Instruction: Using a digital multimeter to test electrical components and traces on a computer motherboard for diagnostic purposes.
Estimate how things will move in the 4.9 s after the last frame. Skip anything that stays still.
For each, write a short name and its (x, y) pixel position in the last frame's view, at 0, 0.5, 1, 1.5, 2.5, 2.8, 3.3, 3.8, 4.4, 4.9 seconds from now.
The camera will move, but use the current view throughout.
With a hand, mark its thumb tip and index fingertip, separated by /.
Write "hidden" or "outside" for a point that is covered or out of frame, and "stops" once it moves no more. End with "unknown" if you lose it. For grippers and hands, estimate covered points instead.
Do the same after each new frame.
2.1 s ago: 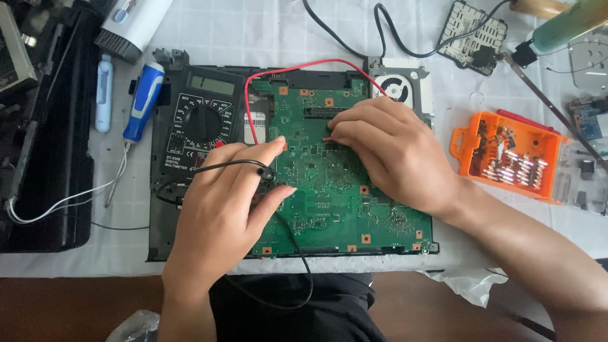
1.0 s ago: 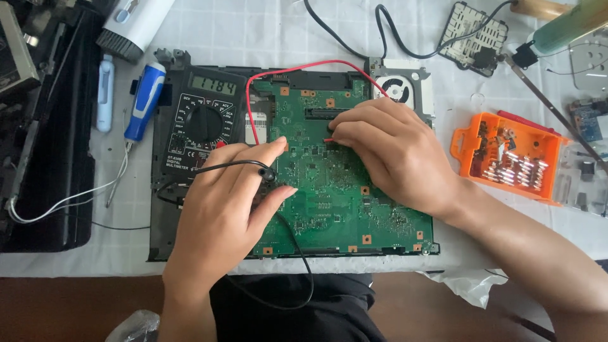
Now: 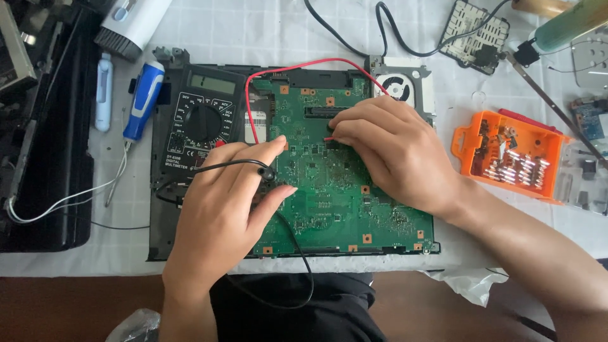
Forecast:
red multimeter test probe: (330, 139) (330, 138) (329, 139) (329, 138) (320, 154) (319, 156) (318, 158) (318, 158) (336, 145) (359, 129)
right hand: (346, 134)/(337, 136) (346, 135)/(338, 135) (345, 135)/(339, 136) (345, 135)/(337, 136) (337, 153)/(327, 149) (338, 154)/(326, 151) (336, 155)/(325, 152) (334, 155)/(325, 152) (348, 138)/(333, 140) (366, 121)/(350, 131)

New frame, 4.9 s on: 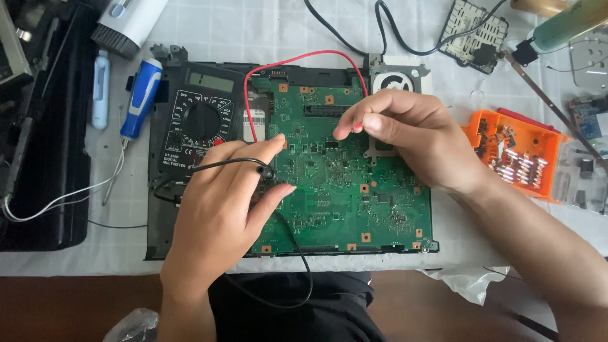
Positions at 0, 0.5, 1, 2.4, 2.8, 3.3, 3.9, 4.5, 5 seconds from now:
red multimeter test probe: (358, 127) (328, 145) (318, 155) stops
right hand: (365, 119)/(349, 130) (339, 140)/(330, 142) (329, 150)/(328, 151) stops

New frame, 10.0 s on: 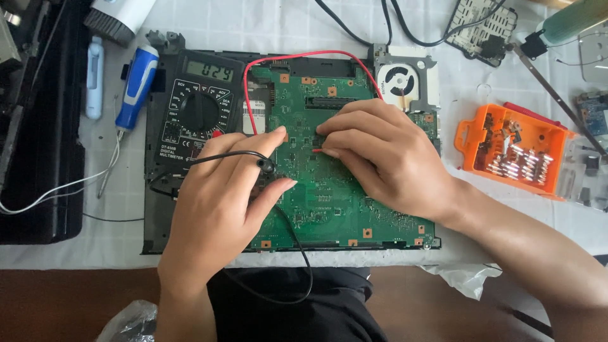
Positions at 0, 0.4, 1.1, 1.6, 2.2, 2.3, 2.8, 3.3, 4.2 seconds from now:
red multimeter test probe: (318, 150) (318, 149) (300, 140) (302, 147) stops
right hand: (334, 149)/(327, 147) (333, 149)/(328, 147) (315, 138)/(310, 137) (319, 143)/(309, 142) stops

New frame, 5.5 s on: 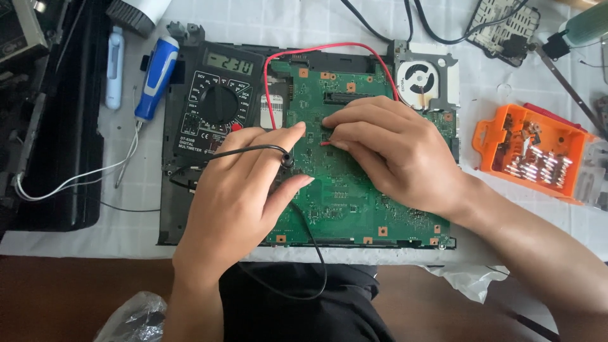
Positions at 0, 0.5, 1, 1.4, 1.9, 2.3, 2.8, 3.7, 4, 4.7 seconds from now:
red multimeter test probe: (326, 143) (327, 143) (327, 144) (327, 144) (327, 143) (327, 144) (328, 143) (386, 138) stops
right hand: (342, 141)/(334, 139) (343, 141)/(333, 140) (342, 141)/(335, 138) (342, 141)/(334, 139) (342, 141)/(334, 139) (342, 141)/(334, 139) (343, 141)/(335, 139) (403, 137)/(392, 131) stops

